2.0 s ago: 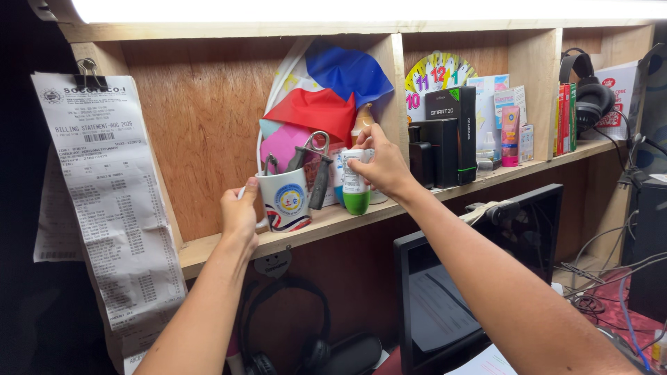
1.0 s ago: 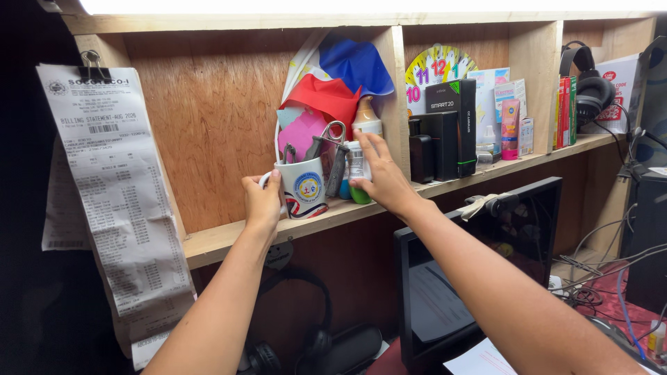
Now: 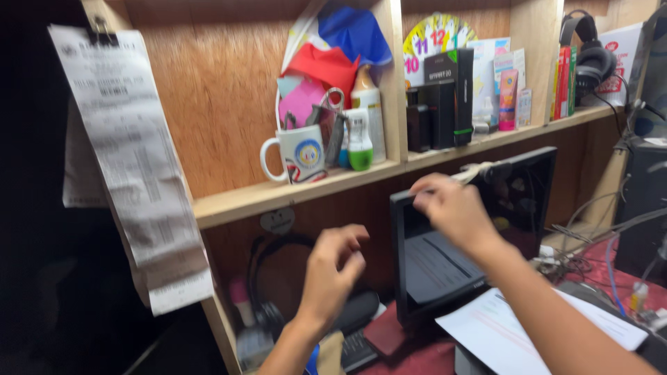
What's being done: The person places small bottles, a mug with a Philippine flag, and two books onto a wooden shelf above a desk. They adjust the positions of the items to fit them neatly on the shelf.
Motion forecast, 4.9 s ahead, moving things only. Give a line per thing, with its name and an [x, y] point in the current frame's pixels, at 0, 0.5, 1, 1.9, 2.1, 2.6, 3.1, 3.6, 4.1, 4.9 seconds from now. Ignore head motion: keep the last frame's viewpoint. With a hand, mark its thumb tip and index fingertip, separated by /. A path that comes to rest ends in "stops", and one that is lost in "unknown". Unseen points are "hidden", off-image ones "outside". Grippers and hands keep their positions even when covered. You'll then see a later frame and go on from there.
black Holy Bible: hidden outside outside outside outside [387, 351] [362, 287] [309, 192] [309, 190] [345, 230]
left hand: [359, 261]/[362, 239] outside outside [354, 363]/[353, 360] [331, 328]/[344, 330] [347, 301]/[357, 299] [314, 233]/[332, 231] [269, 143]/[245, 132] [267, 149]/[265, 144] [290, 202]/[313, 205]
right hand: [421, 198]/[415, 191] outside outside [407, 332]/[405, 347] [398, 309]/[395, 316] [390, 284]/[384, 280] [374, 249]/[359, 228] [309, 143]/[306, 140] [321, 136]/[321, 123] [397, 145]/[372, 163]

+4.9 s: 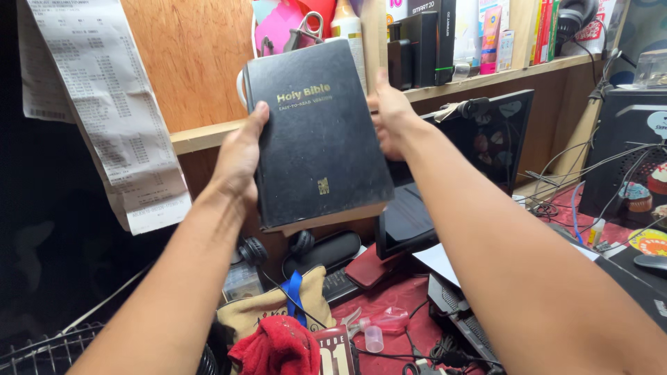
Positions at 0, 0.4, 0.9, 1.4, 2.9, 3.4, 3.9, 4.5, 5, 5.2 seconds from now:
black Holy Bible: [318, 135] [311, 127] [339, 159] [327, 133] [343, 169] [339, 161] [345, 178] [352, 148] [303, 95] [292, 92]
left hand: [262, 106]/[286, 116] [256, 124]/[289, 130] [280, 123]/[288, 136] [295, 116]/[268, 112] [295, 109]/[317, 126] [292, 101]/[308, 111] [292, 123]/[315, 130] [294, 124]/[305, 141] [296, 86]/[267, 74] [270, 80]/[256, 85]
right hand: [372, 57]/[348, 83] [365, 82]/[308, 113] [345, 126]/[339, 141] [337, 104]/[334, 111] [345, 177]/[322, 173] [353, 168]/[321, 174] [359, 168]/[318, 187] [354, 158]/[319, 192] [333, 82]/[333, 110] [320, 65]/[321, 91]

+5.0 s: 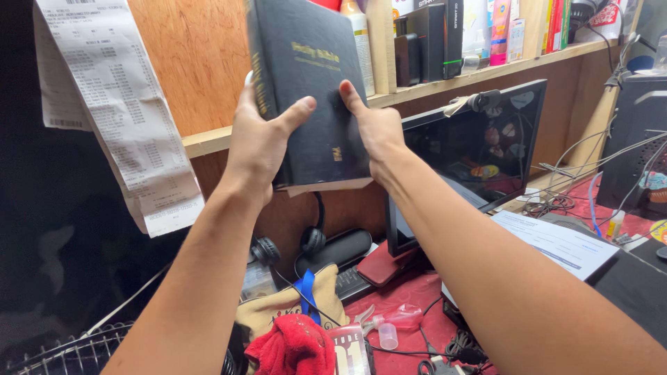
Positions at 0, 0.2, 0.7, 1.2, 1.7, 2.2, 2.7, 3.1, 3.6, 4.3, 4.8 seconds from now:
black Holy Bible: [313, 96] [303, 91] [267, 64] [205, 5] outside outside outside [400, 337] stops
red John C. Maxwell paperback: [349, 353] [349, 353] [349, 353] [349, 353] hidden hidden hidden hidden outside outside outside
left hand: [307, 90]/[277, 78] [281, 86]/[267, 90] [250, 65]/[208, 66] [225, 36]/[153, 1] [202, 12]/[204, 16] [263, 53]/[223, 33] [263, 86]/[223, 71] [282, 175]/[260, 141] [336, 344]/[333, 326] [293, 200]/[291, 183] [312, 235]/[310, 246]
right hand: [343, 83]/[344, 111] [330, 68]/[331, 93] [332, 75]/[358, 54] [293, 96]/[295, 77] [242, 36]/[239, 20] [243, 34]/[235, 31] [258, 87]/[260, 77] [302, 176]/[309, 188] [346, 338]/[357, 324] [360, 222]/[352, 232] [413, 236]/[398, 253]

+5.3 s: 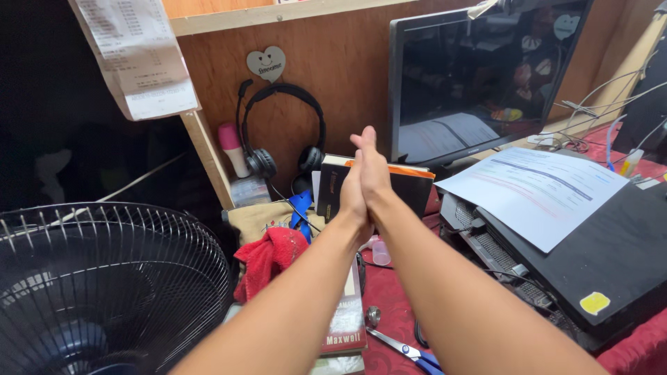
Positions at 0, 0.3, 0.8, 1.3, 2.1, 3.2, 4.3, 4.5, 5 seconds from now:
black Holy Bible: [394, 193] [394, 193] [385, 197] [392, 197] [398, 213] [382, 196] [376, 132] [365, 78] outside
left hand: [356, 158]/[373, 159] [358, 159]/[364, 150] [369, 190]/[360, 138] [377, 199]/[372, 172] [306, 177]/[330, 190] [331, 200]/[362, 209] [336, 186]/[357, 190] [327, 169]/[346, 166] [278, 62]/[300, 60]
right hand: [377, 134]/[364, 138] [384, 145]/[363, 145] [384, 206]/[385, 209] [403, 215]/[403, 220] [456, 190]/[445, 198] [498, 135]/[427, 130] [435, 54]/[394, 74] [424, 33]/[382, 51] outside

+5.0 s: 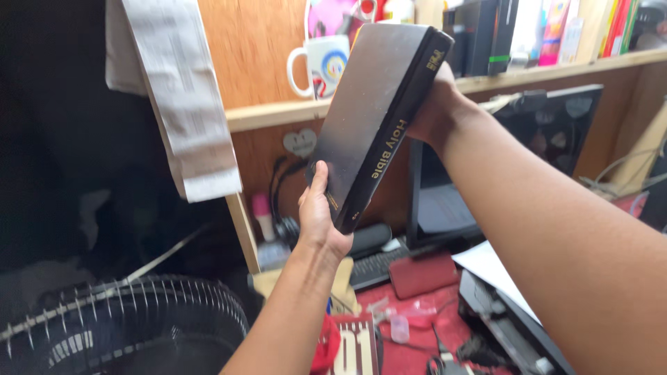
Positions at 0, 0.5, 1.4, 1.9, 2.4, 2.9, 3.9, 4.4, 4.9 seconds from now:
black Holy Bible: [380, 123] [320, 28] outside [284, 12] [294, 12] [302, 11] [304, 12] [303, 23] [302, 24]
left hand: [320, 162]/[338, 159] [281, 75]/[302, 77] [308, 77]/[263, 38] [304, 75]/[268, 42] [315, 76]/[278, 42] [326, 74]/[288, 40] [339, 79]/[284, 46] [339, 92]/[284, 56] [332, 137]/[303, 101]
right hand: [401, 36]/[372, 41] outside [274, 6]/outside [323, 69]/[324, 39] [330, 58]/[315, 26] [339, 65]/[329, 33] [309, 28]/[326, 19] [328, 57]/[342, 48] [348, 122]/[353, 117]

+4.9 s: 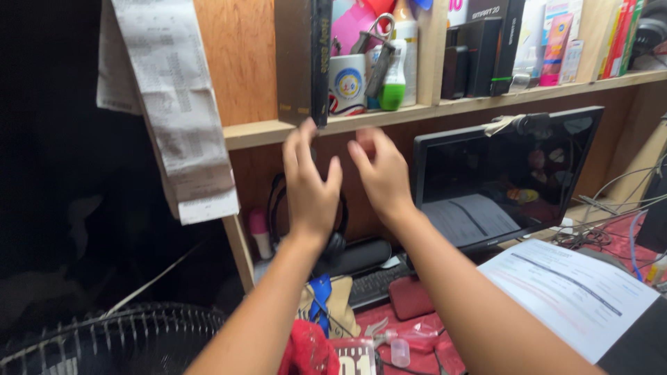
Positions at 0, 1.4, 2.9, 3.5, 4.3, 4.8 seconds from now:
black Holy Bible: [304, 54] [304, 54] [304, 54] [323, 36] stops
red John C. Maxwell paperback: [353, 359] outside outside [294, 31] [286, 48] [285, 54]
left hand: [337, 161]/[308, 125] [372, 368]/[354, 349] [266, 10]/outside [310, 41]/[291, 12] [307, 101]/[284, 67] [325, 168]/[315, 138]
right hand: [354, 146]/[359, 140] [408, 344]/[398, 332] [328, 64]/[332, 56] [330, 97]/[342, 69] [342, 129]/[350, 114] [366, 203]/[366, 202]

